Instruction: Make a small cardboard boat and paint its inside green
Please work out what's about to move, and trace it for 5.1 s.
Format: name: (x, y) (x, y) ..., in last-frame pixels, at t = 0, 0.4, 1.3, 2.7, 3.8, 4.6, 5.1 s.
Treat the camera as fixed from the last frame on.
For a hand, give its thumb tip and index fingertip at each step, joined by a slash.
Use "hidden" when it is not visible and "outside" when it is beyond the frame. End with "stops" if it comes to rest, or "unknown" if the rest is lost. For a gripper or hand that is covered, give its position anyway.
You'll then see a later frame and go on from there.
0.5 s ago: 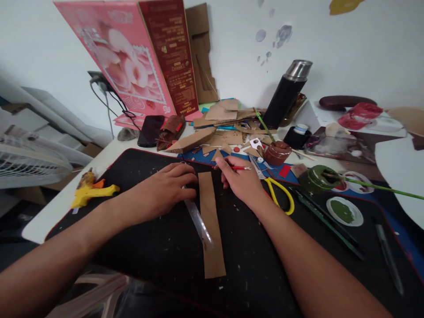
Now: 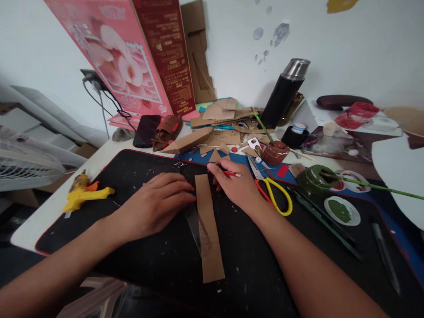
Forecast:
clear plastic ruler: (194, 219) (186, 196) (196, 187) (198, 207) (193, 214) (197, 207) (193, 207)
long cardboard strip: (208, 226) (210, 226) (213, 212) stops
red pencil: (225, 172) (222, 176) (221, 176) (221, 176) (218, 177) (220, 180) (219, 181)
left hand: (183, 204)/(198, 202) (204, 280)/(223, 235) (226, 269)/(240, 244) (190, 211)/(201, 198) (189, 206)/(196, 212) (191, 208)/(206, 197) (187, 213)/(201, 203)
right hand: (208, 163)/(212, 177) (204, 168)/(206, 179) (204, 168)/(207, 180) (205, 169)/(208, 179) (202, 171)/(205, 179) stops

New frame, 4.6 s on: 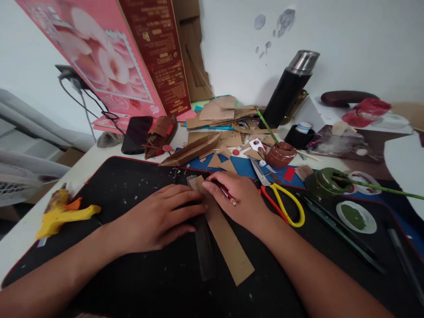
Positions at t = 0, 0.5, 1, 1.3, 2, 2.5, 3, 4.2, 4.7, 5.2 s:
clear plastic ruler: (199, 224) (194, 223) (194, 222) (194, 222) (193, 230) stops
red pencil: (223, 190) (223, 191) (221, 194) (220, 195) stops
left hand: (193, 225)/(209, 212) (189, 231)/(204, 218) (183, 213)/(196, 204) (183, 213)/(197, 205) (184, 215)/(198, 202) (186, 215)/(194, 200) stops
right hand: (204, 182)/(206, 189) (204, 184)/(205, 187) (206, 191)/(204, 188) stops

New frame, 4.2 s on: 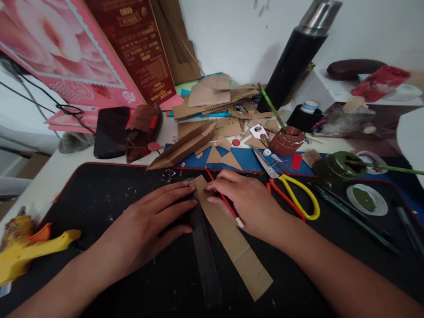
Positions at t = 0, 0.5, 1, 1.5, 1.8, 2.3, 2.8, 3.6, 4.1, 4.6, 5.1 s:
red pencil: (225, 199) (224, 198) (224, 198) (225, 197) (225, 197) (226, 197) (226, 198) (237, 196) (231, 197) (224, 196) (224, 197)
right hand: (209, 196)/(206, 192) (209, 196)/(207, 192) (210, 196)/(207, 191) (209, 197)/(206, 191) (210, 197)/(206, 191) (209, 196)/(206, 190) (210, 197)/(206, 191) (209, 189)/(205, 195) (206, 191)/(203, 200) (202, 191)/(198, 197) (202, 191)/(206, 206)

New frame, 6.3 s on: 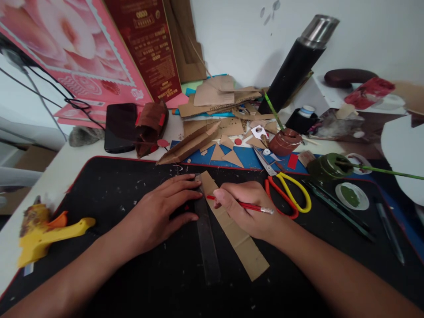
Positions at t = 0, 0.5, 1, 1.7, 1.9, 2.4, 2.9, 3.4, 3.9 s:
clear plastic ruler: (205, 226) (205, 227) (210, 228) (194, 242) (219, 288) (210, 219) (208, 218) (209, 209) (236, 223)
long cardboard strip: (231, 224) (231, 224) (231, 228) (231, 221) (233, 220) (231, 230) (230, 231) (224, 236) (224, 235)
red pencil: (240, 204) (245, 189) (239, 188) (236, 183) (234, 186) (232, 190) (233, 190) (238, 187) (257, 174)
left hand: (196, 213)/(204, 196) (197, 214)/(204, 198) (202, 217)/(206, 202) (200, 243)/(184, 241) (204, 284)/(190, 277) (200, 240)/(201, 224) (194, 237)/(195, 215) (204, 221)/(201, 217) (214, 212)/(224, 210)
right hand: (215, 192)/(216, 211) (225, 176)/(220, 195) (220, 178)/(217, 190) (219, 179)/(217, 187) (216, 182)/(217, 190) (213, 189)/(213, 198) (212, 187)/(214, 200) (219, 182)/(217, 193) (243, 161)/(229, 174)

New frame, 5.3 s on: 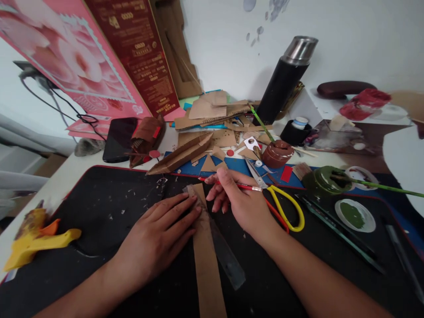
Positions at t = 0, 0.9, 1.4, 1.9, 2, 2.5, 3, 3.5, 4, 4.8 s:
right hand: (215, 165)/(205, 183) (212, 169)/(204, 186) (212, 169)/(203, 186) (214, 168)/(207, 188) (214, 169)/(206, 188) (212, 172)/(205, 190) (211, 171)/(204, 190) stops

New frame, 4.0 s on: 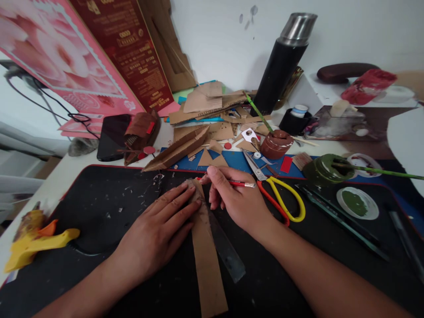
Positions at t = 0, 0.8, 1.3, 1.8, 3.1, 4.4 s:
clear plastic ruler: (213, 228) (213, 228) (213, 228) (213, 229) (213, 229) (210, 255)
red pencil: (225, 182) (225, 183) (224, 184) (224, 183) (226, 199) (259, 170)
left hand: (189, 221)/(203, 200) (190, 221)/(204, 199) (190, 220)/(202, 200) (191, 221)/(202, 201) (191, 220)/(202, 202) (182, 222)/(196, 219)
right hand: (207, 165)/(201, 185) (205, 167)/(201, 187) (204, 168)/(202, 190) (204, 168)/(202, 189) (198, 182)/(207, 209) (239, 148)/(225, 171)

